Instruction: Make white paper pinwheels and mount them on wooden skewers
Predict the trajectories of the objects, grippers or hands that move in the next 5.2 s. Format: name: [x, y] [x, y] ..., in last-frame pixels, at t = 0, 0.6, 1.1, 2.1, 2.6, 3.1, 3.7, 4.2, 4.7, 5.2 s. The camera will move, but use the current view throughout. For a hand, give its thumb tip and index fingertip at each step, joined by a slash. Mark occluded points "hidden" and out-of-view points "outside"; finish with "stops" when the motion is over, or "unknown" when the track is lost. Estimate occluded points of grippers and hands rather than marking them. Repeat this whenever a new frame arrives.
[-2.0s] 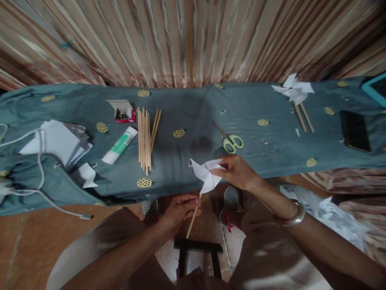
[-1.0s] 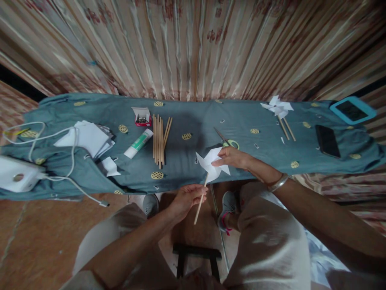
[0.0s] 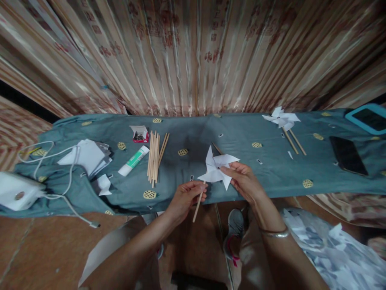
white paper pinwheel on a wooden skewer: [217, 169] [213, 184] [217, 189] [219, 189] [220, 189] [219, 189] [219, 186] [213, 189] [207, 191] [207, 189]
left hand: [208, 186]/[207, 187] [205, 194]/[205, 197] [205, 198]/[204, 200] [204, 199]/[205, 201] [204, 200]/[204, 202] [202, 201]/[200, 200] [203, 201]/[201, 201] [201, 210]/[197, 211] [200, 221]/[196, 219] [209, 225]/[206, 222]
right hand: [219, 168]/[221, 168] [226, 185]/[221, 181] [227, 187]/[223, 183] [232, 187]/[227, 183] [232, 187]/[228, 182] [229, 188]/[226, 184] [229, 187]/[227, 182] [215, 186]/[215, 187] [207, 190]/[208, 187] [208, 189]/[211, 186]

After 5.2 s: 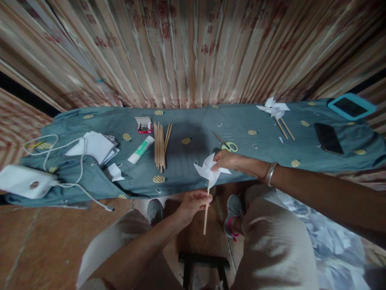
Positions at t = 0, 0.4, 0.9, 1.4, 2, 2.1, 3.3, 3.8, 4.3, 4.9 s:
white paper pinwheel on a wooden skewer: [210, 171] [210, 172] [209, 171] [210, 172] [210, 147] [210, 139] [207, 130] [210, 132] [210, 130] [217, 134]
left hand: [215, 198]/[211, 198] [219, 198]/[213, 200] [220, 199]/[214, 200] [218, 198]/[213, 201] [218, 175]/[213, 176] [218, 165]/[214, 166] [213, 155]/[209, 156] [215, 157]/[212, 158] [212, 159]/[209, 161] [214, 164]/[211, 164]
right hand: [211, 172]/[213, 169] [211, 171]/[214, 168] [210, 171]/[213, 169] [208, 172]/[211, 167] [226, 136]/[217, 143] [233, 132]/[220, 139] [210, 145]/[209, 150] [208, 151]/[207, 155] [223, 140]/[220, 148] [233, 133]/[233, 135]

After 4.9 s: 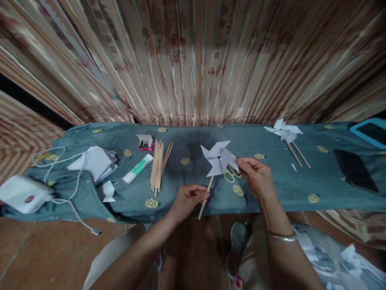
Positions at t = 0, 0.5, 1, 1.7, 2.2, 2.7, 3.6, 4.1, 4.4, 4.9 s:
left hand: [213, 195]/[210, 193] [210, 191]/[207, 188] [210, 191]/[207, 188] [212, 192]/[209, 189] [213, 195]/[210, 193] [211, 192]/[208, 189] [211, 188]/[207, 186] [209, 186]/[206, 185] [209, 187]/[207, 186] [210, 189]/[207, 188]
right hand: [236, 161]/[236, 162] [228, 165]/[229, 166] [219, 170]/[220, 172] [256, 161]/[252, 168] [240, 161]/[241, 162] [234, 164]/[235, 166] [220, 168]/[221, 172] [243, 156]/[237, 170] [246, 154]/[241, 162] [241, 157]/[239, 156]

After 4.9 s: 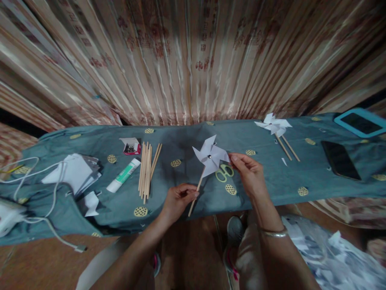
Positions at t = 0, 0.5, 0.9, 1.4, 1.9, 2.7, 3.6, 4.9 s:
right hand: [231, 158]/[230, 156] [227, 161]/[227, 163] [223, 165]/[222, 168] [216, 170]/[217, 175] [207, 174]/[209, 180] [236, 160]/[235, 157] [226, 165]/[226, 167] [212, 173]/[214, 178]

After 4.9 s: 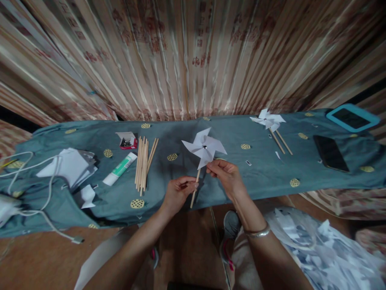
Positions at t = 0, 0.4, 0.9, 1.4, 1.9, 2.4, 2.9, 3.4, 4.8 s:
right hand: [206, 164]/[209, 169] [207, 165]/[208, 170] [228, 152]/[225, 157] [224, 154]/[224, 157] [220, 157]/[221, 159] [213, 162]/[213, 167] [204, 166]/[207, 173] [231, 153]/[227, 162] [206, 167]/[207, 175]

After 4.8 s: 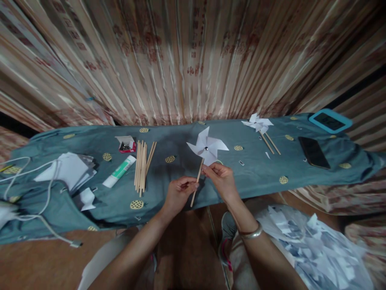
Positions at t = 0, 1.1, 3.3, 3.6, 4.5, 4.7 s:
white paper pinwheel on a wooden skewer: [206, 149] [225, 144] [253, 124] [245, 127] stops
left hand: [200, 185]/[199, 183] [197, 201]/[198, 197] [188, 200]/[192, 198] [183, 200]/[187, 196] unknown
right hand: [202, 166]/[203, 174] [222, 167]/[225, 170] [253, 139]/[258, 137] [229, 152]/[231, 144] [181, 185]/[179, 176] [181, 186]/[179, 176]

